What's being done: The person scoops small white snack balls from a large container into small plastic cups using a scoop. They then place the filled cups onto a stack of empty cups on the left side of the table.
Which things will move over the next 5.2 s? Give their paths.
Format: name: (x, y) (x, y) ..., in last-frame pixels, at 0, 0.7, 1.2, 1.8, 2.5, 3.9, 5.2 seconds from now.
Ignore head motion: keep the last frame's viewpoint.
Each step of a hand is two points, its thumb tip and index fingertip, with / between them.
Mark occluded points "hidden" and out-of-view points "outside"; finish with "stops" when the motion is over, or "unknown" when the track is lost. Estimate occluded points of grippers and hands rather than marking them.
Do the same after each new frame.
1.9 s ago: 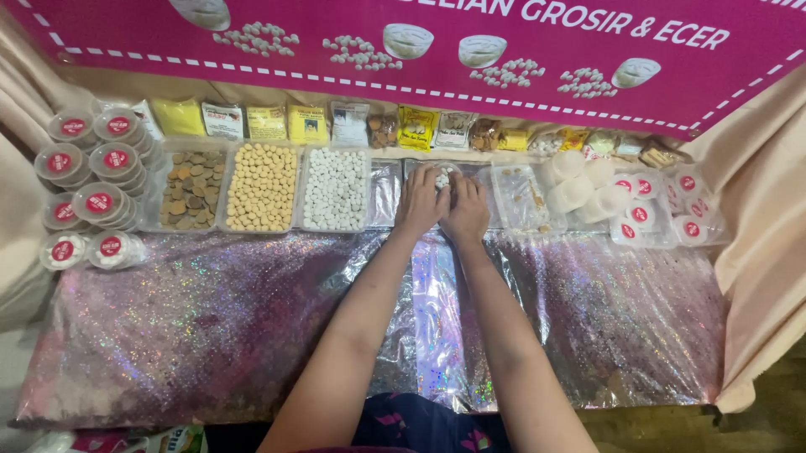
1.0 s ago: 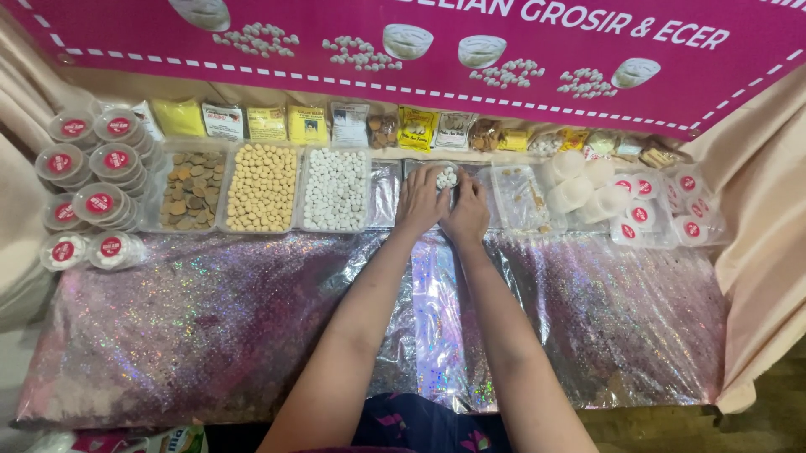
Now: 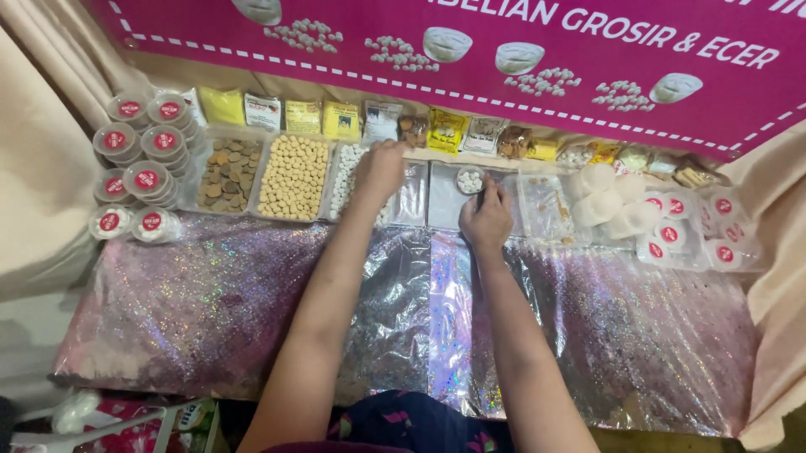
left hand: (405, 164)/(408, 154) (383, 171)/(380, 166) (472, 172)/(463, 170) (461, 178)/(466, 171) (464, 185)/(471, 178) (468, 174)/(465, 157) (380, 156)/(382, 154)

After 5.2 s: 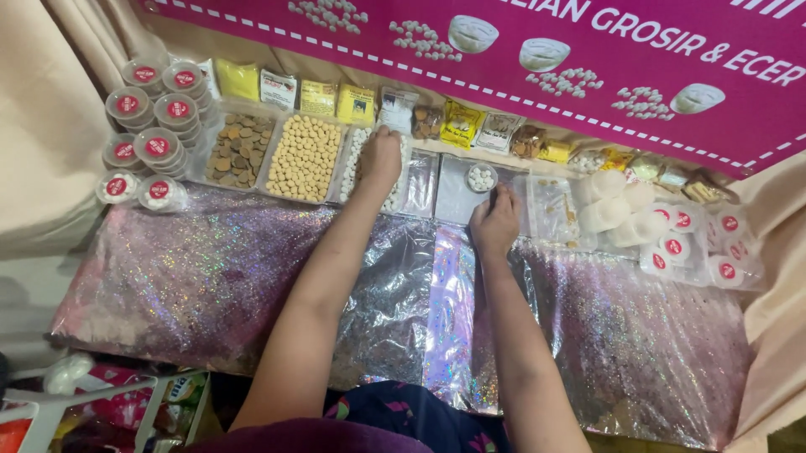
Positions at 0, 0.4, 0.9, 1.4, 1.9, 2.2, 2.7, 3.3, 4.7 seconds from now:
left hand: (392, 146)/(394, 145) (389, 157)/(388, 157) (429, 147)/(423, 140) (485, 171)/(485, 166) (484, 185)/(485, 167) (486, 195)/(483, 174) (488, 192)/(481, 170) (489, 192)/(489, 175) (490, 191)/(479, 174)
right hand: (488, 203)/(498, 185) (488, 203)/(499, 186) (488, 203)/(498, 187) (488, 202)/(498, 187) (489, 202)/(499, 185) (484, 199)/(500, 188) (488, 203)/(503, 184) (590, 174)/(605, 154) (745, 155)/(748, 154)

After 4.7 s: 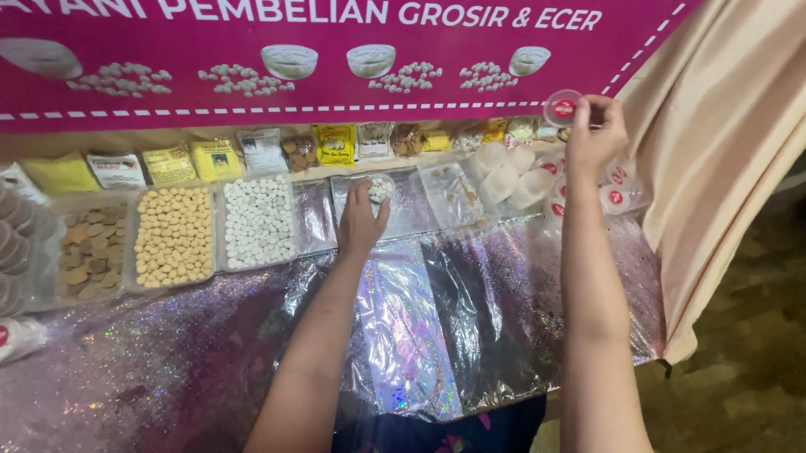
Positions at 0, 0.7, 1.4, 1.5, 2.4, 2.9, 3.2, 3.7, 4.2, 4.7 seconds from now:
small plastic cup of white balls: (379, 189) (381, 188) (377, 190) (377, 191) (372, 200) (370, 203) (371, 200) (379, 191) (365, 188) (385, 183)
clear lid with pink label: (564, 108) (398, 176) (383, 186) (382, 187) (372, 199) (370, 202) (371, 199) (380, 188) (364, 185) (385, 180)
left hand: (387, 200)/(371, 187) (385, 198)/(373, 180) (378, 205)/(368, 178) (378, 204)/(368, 178) (361, 185)/(366, 192) (363, 183)/(366, 200) (361, 182)/(368, 196) (377, 194)/(373, 196) (355, 176)/(360, 180) (384, 182)/(382, 183)
right hand: (585, 98)/(587, 98) (400, 166)/(400, 168) (391, 175)/(398, 183) (390, 176)/(394, 183) (374, 175)/(375, 198) (370, 177)/(372, 199) (371, 175)/(370, 197) (393, 173)/(385, 175) (377, 184)/(369, 194) (404, 171)/(383, 191)

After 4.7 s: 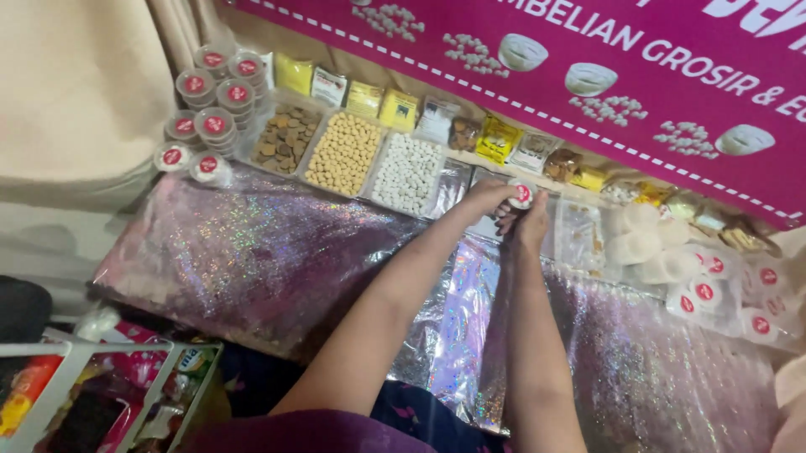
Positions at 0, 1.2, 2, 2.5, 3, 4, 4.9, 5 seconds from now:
small plastic cup of white balls: (520, 196) (322, 45) (162, 177) (165, 174) (168, 174) stops
clear lid with pink label: (521, 194) (320, 43) (161, 174) (165, 172) (166, 172) (164, 174) (164, 174) hidden
left hand: (521, 194)/(516, 195) (319, 43)/(326, 46) (156, 180)/(153, 185) (154, 178)/(154, 184) (159, 178)/(158, 184) (419, 109)/(422, 100) (500, 252)/(507, 203) (504, 254)/(512, 201)
right hand: (545, 192)/(513, 202) (531, 193)/(510, 203) (534, 192)/(514, 205) (531, 195)/(516, 207) (529, 195)/(515, 207) (525, 197)/(514, 209) (506, 201)/(506, 206) (513, 205)/(515, 207)

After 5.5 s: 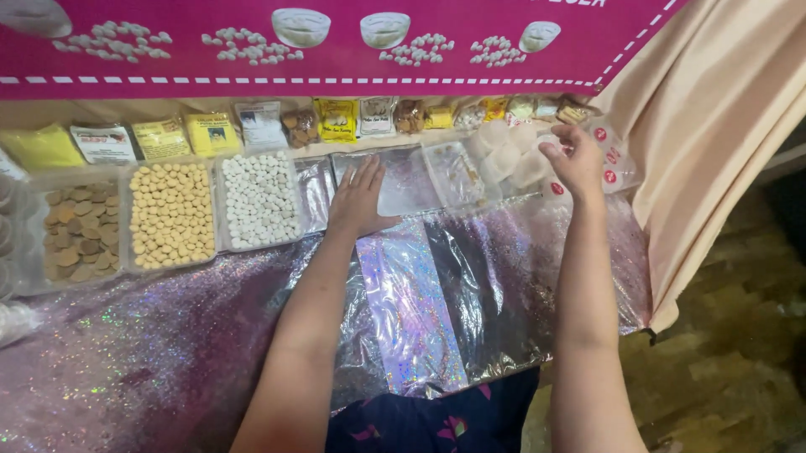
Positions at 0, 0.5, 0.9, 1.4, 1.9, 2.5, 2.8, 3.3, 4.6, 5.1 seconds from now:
small clear plastic cup: (552, 150) (546, 153) (548, 141) (409, 171) (398, 179) (418, 212) (408, 185) (384, 194) (390, 179) (391, 178)
left hand: (403, 222)/(384, 168) (404, 222)/(384, 168) (402, 223)/(384, 168) (398, 222)/(383, 168) (398, 220)/(382, 167) (397, 223)/(383, 167) (397, 223)/(383, 167) (388, 218)/(383, 168) (271, 192)/(280, 161) (282, 183)/(286, 176)
right hand: (541, 145)/(555, 128) (538, 166)/(551, 142) (541, 146)/(553, 107) (400, 184)/(418, 170) (389, 191)/(407, 163) (408, 220)/(428, 198) (401, 196)/(418, 169) (382, 205)/(390, 177) (381, 188)/(403, 163) (382, 188)/(403, 165)

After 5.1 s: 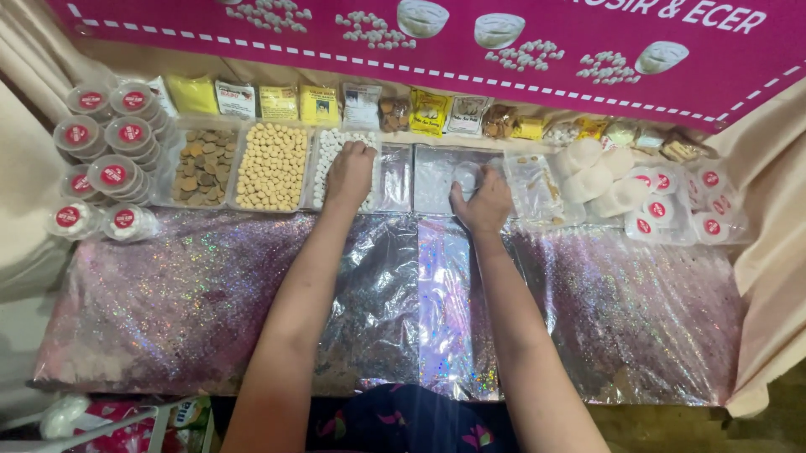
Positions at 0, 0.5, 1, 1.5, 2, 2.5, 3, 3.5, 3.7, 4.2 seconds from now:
left hand: (366, 161)/(371, 156) (421, 144)/(419, 141) (465, 173)/(464, 173) (459, 163)/(464, 169) (463, 170)/(467, 181) (466, 172)/(467, 181) (467, 163)/(468, 152) (343, 162)/(347, 144) (350, 162)/(354, 151) (361, 155)/(369, 145)

